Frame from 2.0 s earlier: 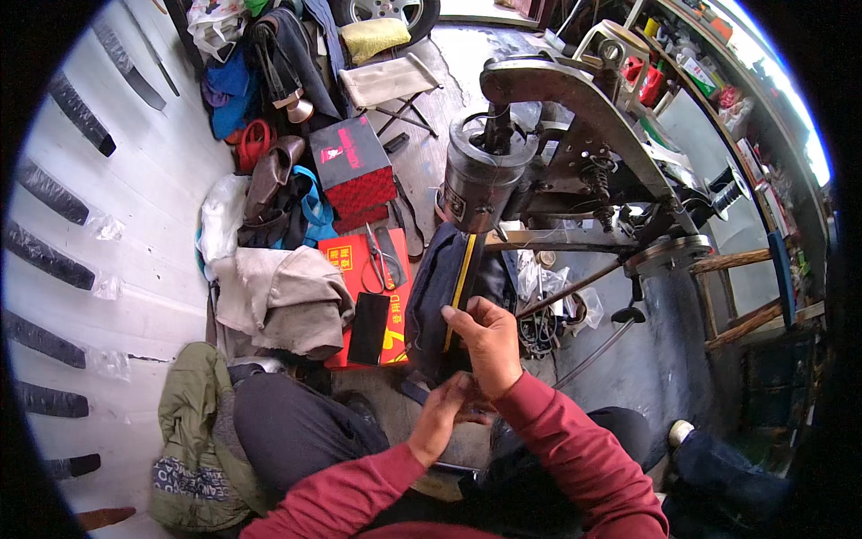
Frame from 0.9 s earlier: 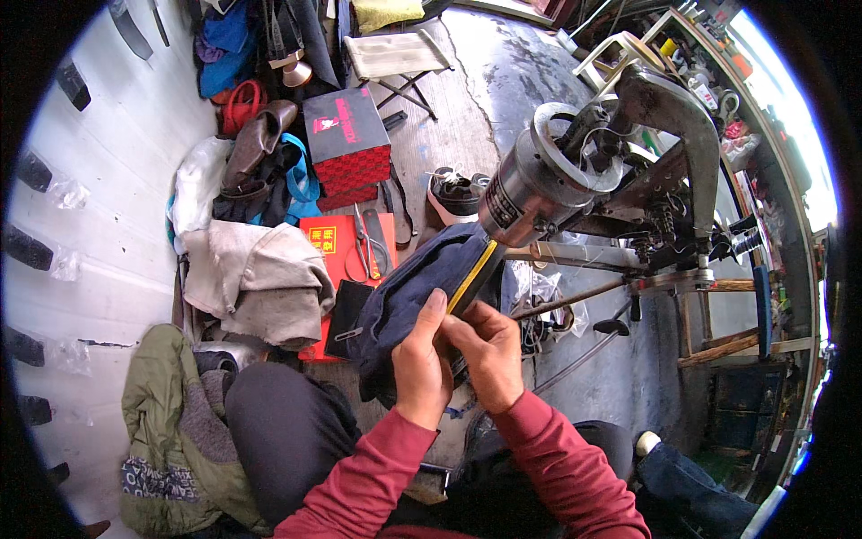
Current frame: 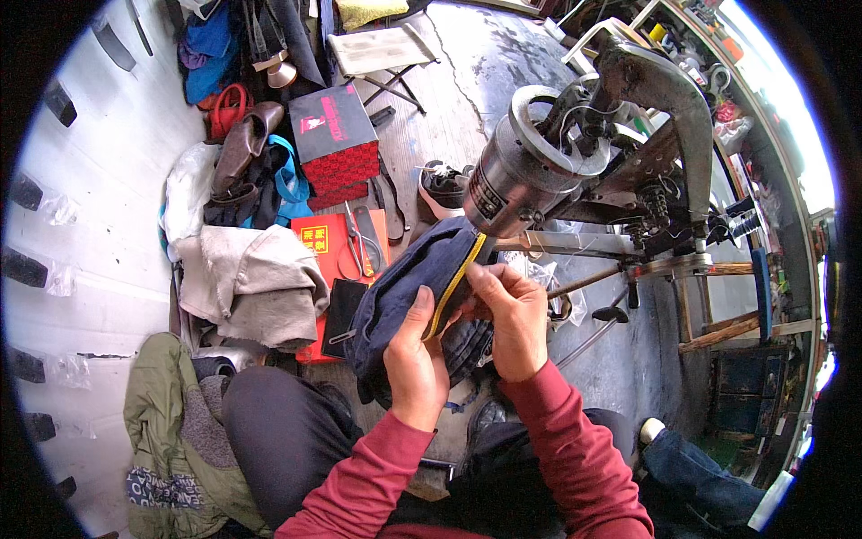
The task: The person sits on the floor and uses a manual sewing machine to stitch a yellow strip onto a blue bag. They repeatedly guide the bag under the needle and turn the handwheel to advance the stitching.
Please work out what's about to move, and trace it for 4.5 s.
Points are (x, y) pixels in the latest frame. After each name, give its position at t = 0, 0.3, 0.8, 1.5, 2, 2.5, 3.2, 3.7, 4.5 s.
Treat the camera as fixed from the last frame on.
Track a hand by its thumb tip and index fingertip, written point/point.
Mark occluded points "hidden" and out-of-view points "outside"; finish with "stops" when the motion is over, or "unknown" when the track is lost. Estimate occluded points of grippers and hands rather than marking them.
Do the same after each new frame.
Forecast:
left hand: (418, 292)/(444, 280) (419, 292)/(446, 283) (416, 293)/(441, 284) (419, 296)/(442, 289) (429, 296)/(444, 285) (425, 293)/(441, 283) (421, 297)/(439, 291) (421, 298)/(440, 297) (427, 293)/(441, 278)
right hand: (475, 268)/(469, 282) (467, 280)/(467, 292) (447, 306)/(453, 319) (444, 311)/(452, 322) (493, 244)/(485, 255) (494, 246)/(482, 259) (435, 322)/(440, 330) (434, 326)/(442, 337) (489, 247)/(481, 261)

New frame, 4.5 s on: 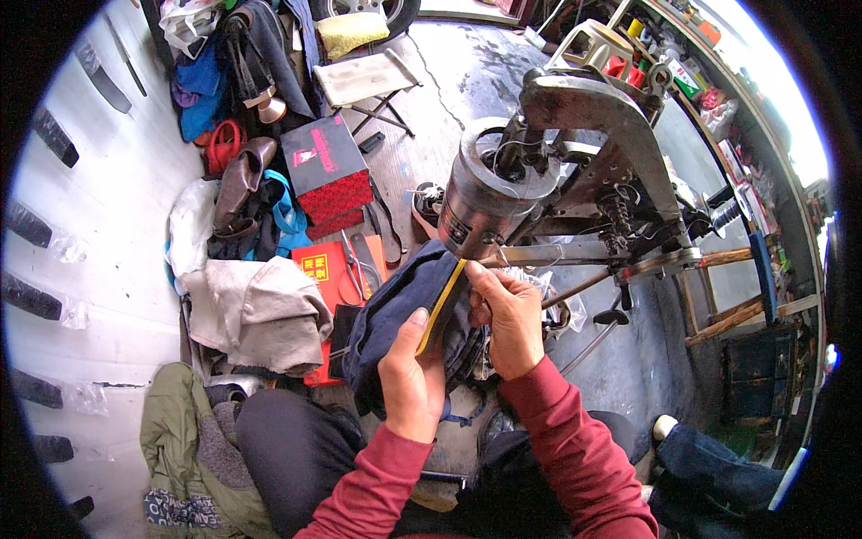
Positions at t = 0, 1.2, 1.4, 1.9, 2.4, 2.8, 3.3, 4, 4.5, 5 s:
left hand: (419, 314)/(432, 299) (419, 313)/(430, 300) (422, 312)/(431, 297) (419, 312)/(424, 310) (412, 314)/(416, 311) (411, 311)/(418, 307) (411, 309)/(420, 305) (413, 306)/(420, 304) (416, 305)/(426, 297) (419, 304)/(427, 298)
right hand: (474, 266)/(468, 279) (500, 265)/(512, 263) (504, 256)/(509, 254) (618, 292)/(623, 296) (640, 284)/(640, 276) (669, 280)/(671, 273) (687, 275)/(688, 265) (660, 280)/(662, 275) (683, 278)/(684, 271) (557, 299)/(559, 286)

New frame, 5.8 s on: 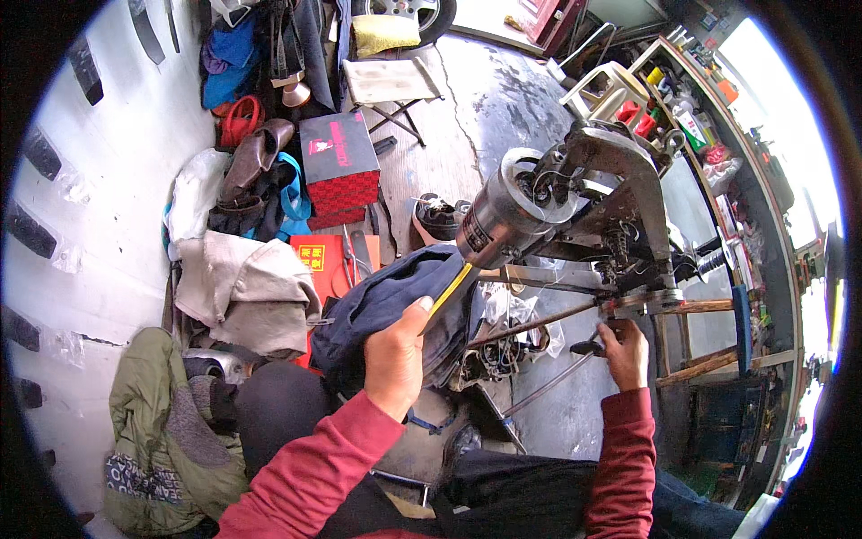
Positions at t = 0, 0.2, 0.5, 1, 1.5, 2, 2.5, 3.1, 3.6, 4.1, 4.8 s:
navy blue bag with yellow zipper strip: (397, 302) (401, 299) (411, 301) (416, 305) (417, 302) (411, 298) (409, 298) (412, 296) (413, 295) (417, 296) (424, 300)
left hand: (423, 305)/(429, 300) (421, 305)/(427, 301) (416, 304)/(421, 300) (410, 299)/(418, 295) (412, 294)/(417, 286) (414, 292)/(418, 283) (415, 290)/(421, 284) (418, 290)/(422, 282) (418, 288)/(424, 282) (422, 287)/(429, 280) (433, 283)/(436, 279)
right hand: (603, 323)/(610, 327) (609, 324)/(618, 320) (594, 329)/(596, 324) (646, 320)/(650, 312) (651, 319)/(653, 313) (648, 316)/(649, 312) (639, 318)/(638, 312) (600, 324)/(597, 319) (602, 326)/(600, 320) (612, 326)/(609, 322) (659, 312)/(657, 310)

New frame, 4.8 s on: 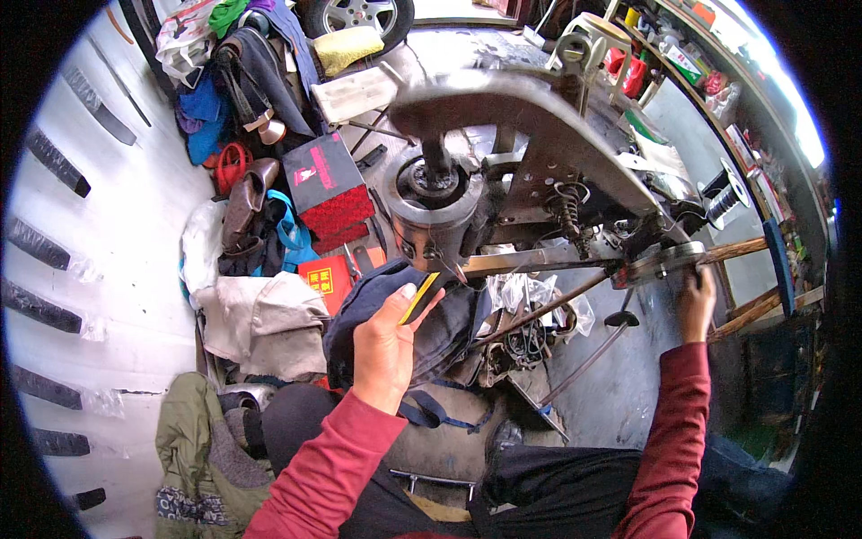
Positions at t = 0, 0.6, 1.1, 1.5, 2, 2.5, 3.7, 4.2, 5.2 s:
left hand: (410, 291)/(412, 287) (407, 287)/(420, 285) (408, 282)/(419, 282) (409, 283)/(420, 281) (410, 280)/(419, 280) (411, 278)/(422, 278) (409, 281)/(424, 282) (410, 281)/(428, 281) (413, 275)/(435, 281)
right hand: (684, 269)/(682, 267) (632, 296)/(631, 295) (623, 294)/(622, 290) (640, 293)/(641, 284) (632, 291)/(632, 286) (636, 289)/(637, 285) (627, 298)/(627, 294) (630, 292)/(630, 289) (561, 304)/(548, 309)

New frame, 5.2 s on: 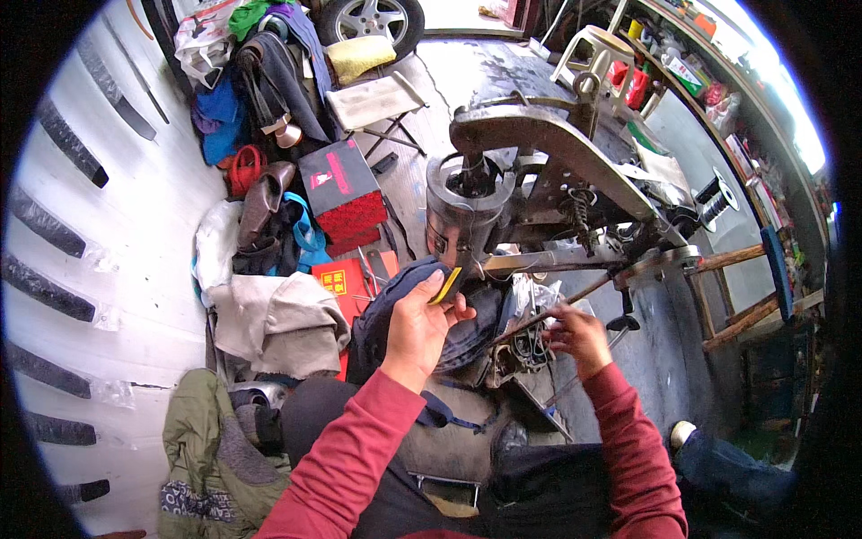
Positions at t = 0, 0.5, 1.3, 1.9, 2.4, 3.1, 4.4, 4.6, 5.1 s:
navy blue bag with yellow zipper strip: (428, 313) (426, 309) (466, 315) (461, 318) (457, 312) (458, 308) stops
left hand: (432, 274)/(452, 280) (428, 289)/(460, 302) (422, 340)/(412, 331) (430, 342)/(421, 340) (429, 348)/(422, 342) (430, 351)/(424, 343) (433, 350)/(422, 348) (429, 347)/(419, 344) (431, 340)/(422, 337)
right hand: (566, 306)/(554, 311) (438, 288)/(434, 302) (425, 321)/(421, 319) (442, 326)/(444, 327) (444, 328)/(441, 330) (443, 331)/(448, 343) (445, 334)/(450, 344) (443, 338)/(443, 338) (442, 343)/(443, 335)

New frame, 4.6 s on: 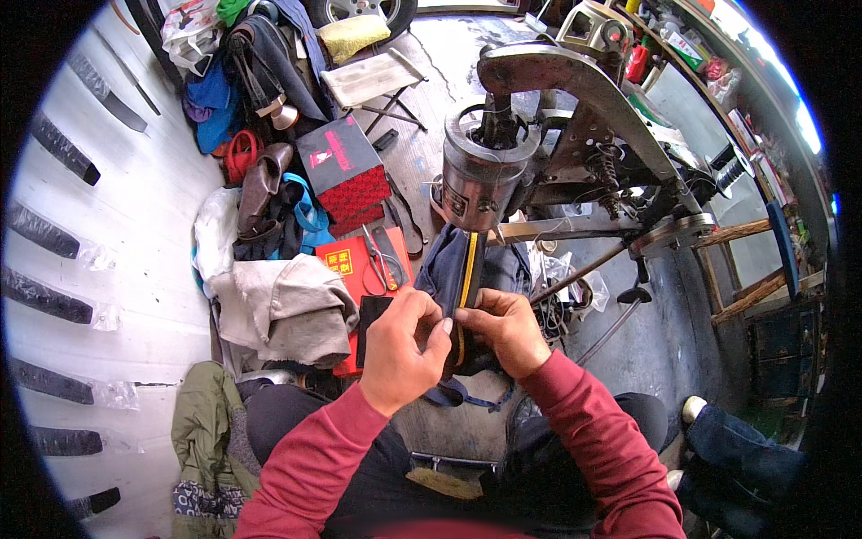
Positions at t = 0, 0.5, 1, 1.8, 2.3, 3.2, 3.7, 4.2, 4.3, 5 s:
navy blue bag with yellow zipper strip: (465, 279) (467, 277) (466, 276) (451, 289) (436, 281) (419, 290) (424, 287) (431, 288) (429, 286) (438, 290)
left hand: (445, 322)/(434, 319) (447, 315)/(436, 313) (444, 316)/(433, 311) (454, 360)/(500, 355) (439, 304)/(482, 287) (441, 303)/(452, 298) (441, 294)/(449, 281) (443, 292)/(449, 280) (442, 294)/(448, 281) (435, 298)/(441, 292)
right hand: (458, 313)/(458, 313) (457, 318)/(457, 310) (453, 321)/(456, 315) (450, 306)/(453, 318) (458, 313)/(460, 315) (453, 320)/(458, 307) (499, 247)/(517, 237) (513, 230)/(516, 227) (543, 248)/(541, 240) (648, 263)/(648, 256)

